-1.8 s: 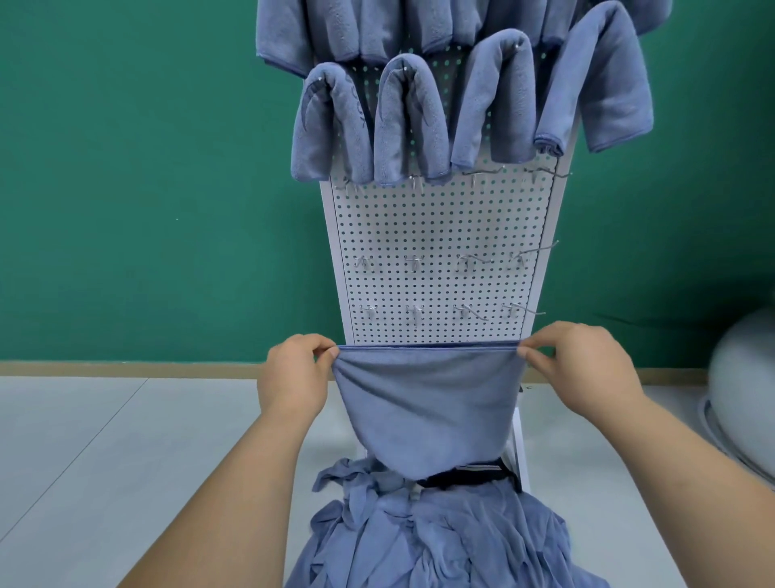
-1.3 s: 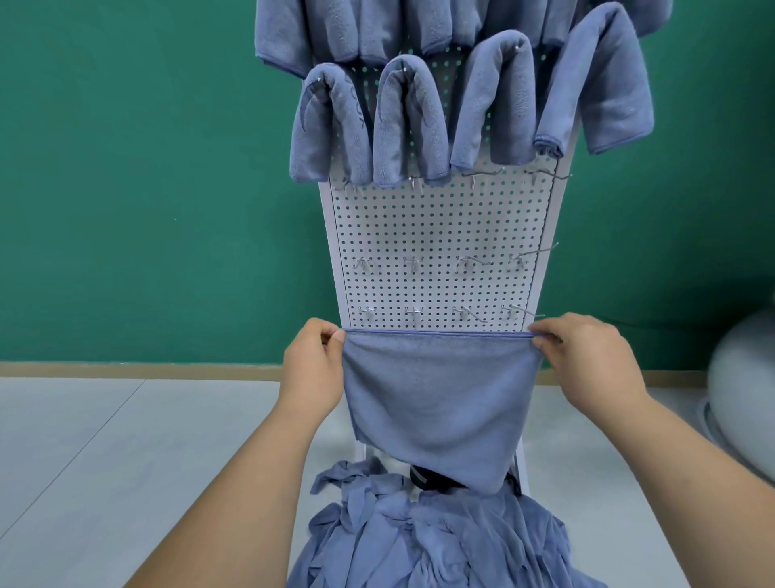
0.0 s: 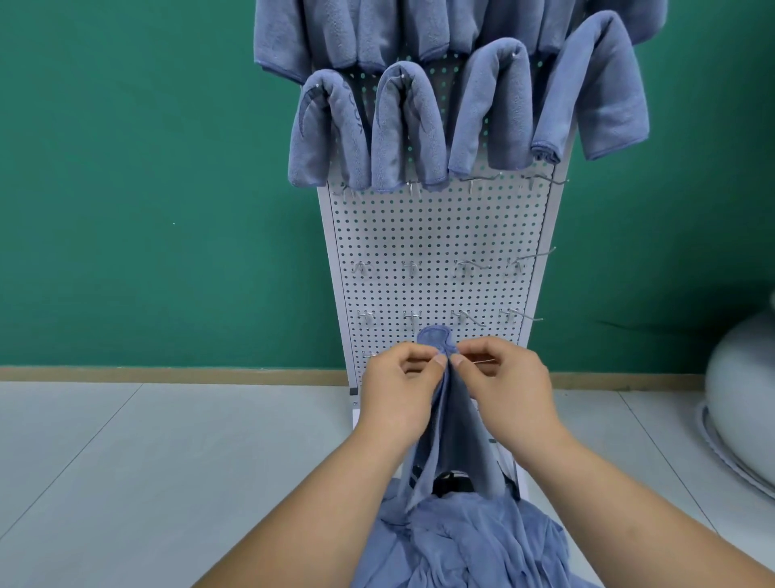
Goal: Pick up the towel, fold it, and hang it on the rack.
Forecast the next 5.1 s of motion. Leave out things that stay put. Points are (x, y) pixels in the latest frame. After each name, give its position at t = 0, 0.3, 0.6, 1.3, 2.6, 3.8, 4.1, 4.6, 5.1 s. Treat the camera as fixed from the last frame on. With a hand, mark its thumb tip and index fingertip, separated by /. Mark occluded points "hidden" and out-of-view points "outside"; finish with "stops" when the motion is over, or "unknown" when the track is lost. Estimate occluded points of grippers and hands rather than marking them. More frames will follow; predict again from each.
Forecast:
blue towel: (451, 418) (444, 442) (448, 426) (438, 417) (445, 424) (443, 396) (444, 382) (451, 367) (449, 366)
left hand: (441, 357)/(440, 357) (441, 357)/(444, 357) (436, 371)/(451, 359) (402, 388)/(400, 383) (416, 336)/(422, 339) (346, 362)/(332, 352) (342, 367)/(361, 346) (375, 359)/(369, 365) (369, 352)/(356, 359)
right hand: (456, 356)/(456, 352) (454, 363)/(452, 357) (453, 367)/(463, 360) (494, 381)/(491, 385) (452, 425)/(452, 400) (526, 348)/(545, 318) (526, 363)/(511, 345) (531, 359)/(528, 360) (518, 353)/(531, 353)

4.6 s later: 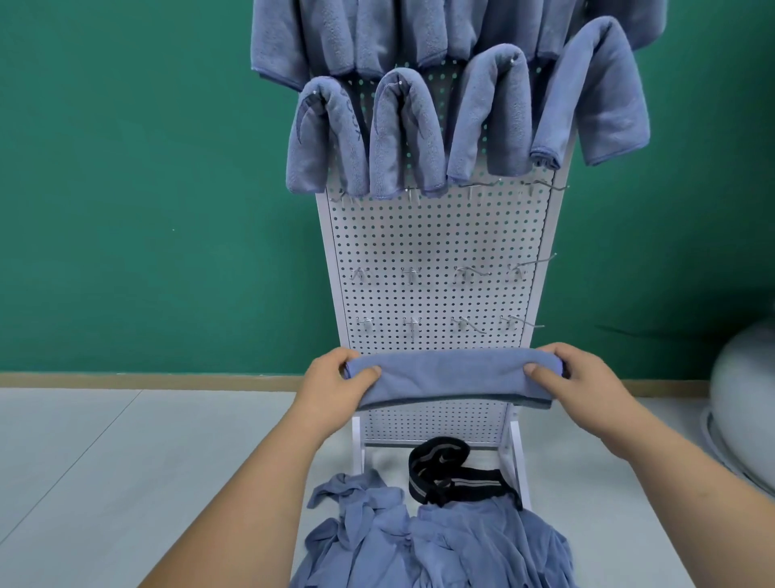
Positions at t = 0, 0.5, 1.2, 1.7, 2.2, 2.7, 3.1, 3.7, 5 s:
blue towel: (451, 375) (449, 374) (404, 362) (352, 322) (327, 182) (340, 212) (343, 223) stops
left hand: (374, 367)/(367, 373) (368, 360)/(354, 367) (384, 358)/(374, 342) (347, 342)/(338, 301) (289, 208)/(290, 170) (314, 224)/(323, 207) (344, 322)/(336, 304) outside/(368, 567) (399, 450)/(415, 439)
right hand: (532, 367)/(529, 369) (519, 361)/(532, 361) (410, 367)/(425, 347) (350, 341)/(358, 310) (349, 190)/(350, 173) (356, 213)/(355, 208) (364, 312)/(377, 277) outside/(442, 563) (443, 462)/(431, 469)

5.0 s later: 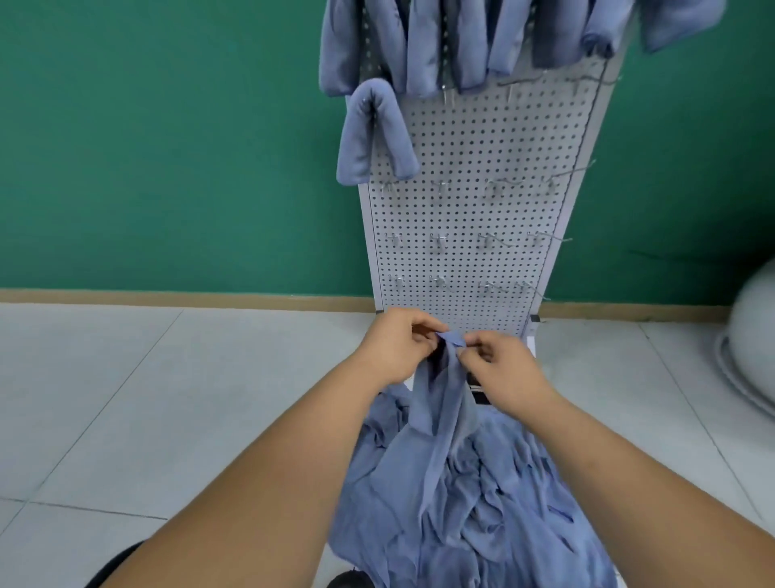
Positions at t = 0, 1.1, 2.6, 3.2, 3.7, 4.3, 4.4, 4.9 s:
blue towel: (430, 418) (521, 394) (522, 360) (490, 352) (481, 338) (484, 378) (479, 377) (497, 373)
left hand: (426, 345)/(442, 336) (427, 319)/(437, 321) (496, 300)/(500, 294) (412, 269)/(414, 277) (421, 281)/(426, 274) (489, 295)/(492, 276) (492, 293)/(498, 277) (489, 294)/(493, 282)
right hand: (466, 356)/(456, 360) (581, 304)/(599, 324) (503, 295)/(504, 302) (557, 298)/(565, 303) (555, 280)/(547, 276) (502, 300)/(518, 307) (501, 303)/(523, 312) (508, 299)/(502, 287)

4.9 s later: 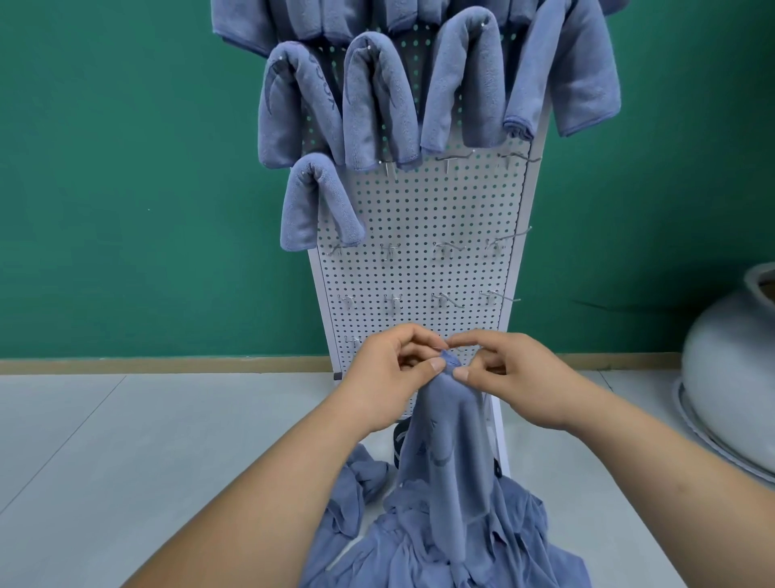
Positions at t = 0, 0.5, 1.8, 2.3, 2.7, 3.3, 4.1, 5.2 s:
blue towel: (448, 455) (449, 461) (447, 394) (432, 374) (454, 382) (448, 406) (450, 421) (458, 441)
left hand: (437, 363)/(440, 351) (442, 368)/(441, 368) (327, 323)/(328, 327) (317, 300)/(317, 304) (318, 309)/(323, 321) (442, 351)/(444, 347) (410, 363)/(425, 345) (391, 389)/(401, 370)
right hand: (455, 370)/(449, 357) (453, 372)/(458, 378) (561, 329)/(568, 333) (555, 324)/(562, 333) (562, 294)/(549, 305) (458, 348)/(458, 348) (457, 358)/(452, 352) (474, 359)/(471, 357)

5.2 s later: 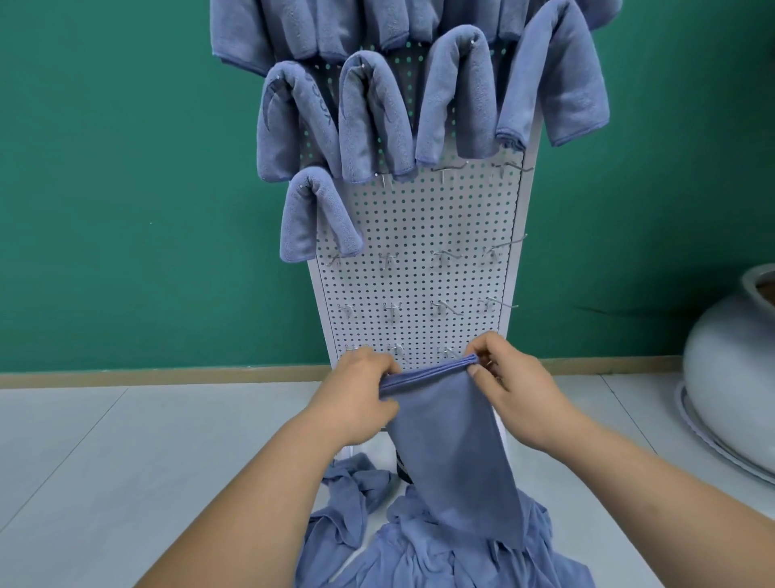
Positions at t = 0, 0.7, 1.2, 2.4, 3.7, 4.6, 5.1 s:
blue towel: (458, 449) (427, 435) (430, 406) (444, 383) (447, 382) (447, 376) (430, 345)
left hand: (391, 397)/(401, 379) (436, 347)/(443, 344) (353, 320)/(365, 314) (335, 335)/(333, 333) (363, 379)/(372, 357) (361, 349)/(351, 363) (419, 348)/(407, 335)
right hand: (472, 366)/(469, 364) (437, 422)/(438, 408) (484, 443)/(521, 421) (528, 344)/(536, 324) (524, 391)/(513, 363) (516, 361)/(519, 367) (450, 375)/(453, 349)

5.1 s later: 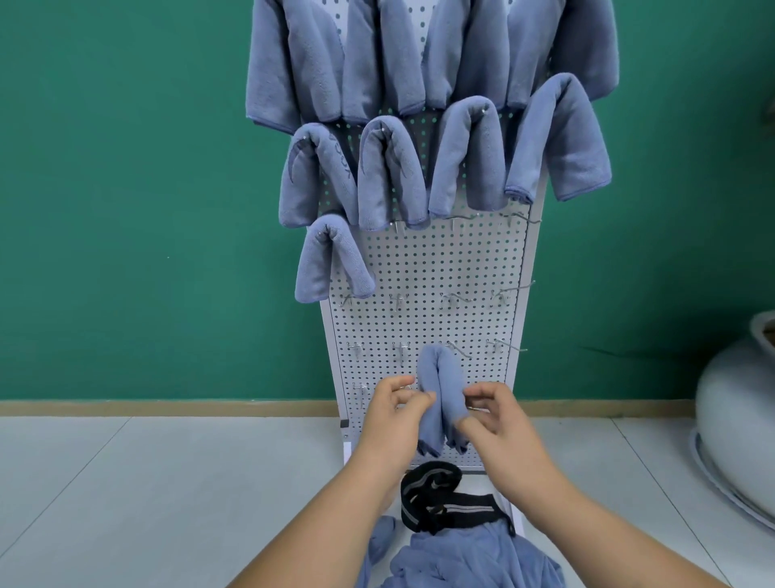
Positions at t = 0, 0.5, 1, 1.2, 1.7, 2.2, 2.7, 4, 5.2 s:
blue towel: (441, 390) (432, 371) (394, 213) (399, 226) (395, 223) (396, 259) stops
blue towel: hidden hidden hidden hidden hidden hidden hidden outside (466, 541)
left hand: (430, 393)/(418, 379) (425, 387)/(425, 346) (361, 229)/(370, 194) (362, 247)/(388, 225) (359, 238)/(380, 233) (378, 317)/(379, 300) (377, 543)/(379, 520) outside/(449, 551) (453, 450)/(453, 453)
right hand: (461, 422)/(464, 395) (439, 369)/(440, 353) (414, 218)/(408, 203) (422, 229)/(415, 217) (417, 217)/(416, 228) (404, 317)/(412, 281) (435, 566)/(425, 528) outside/(452, 566) (479, 459)/(470, 428)

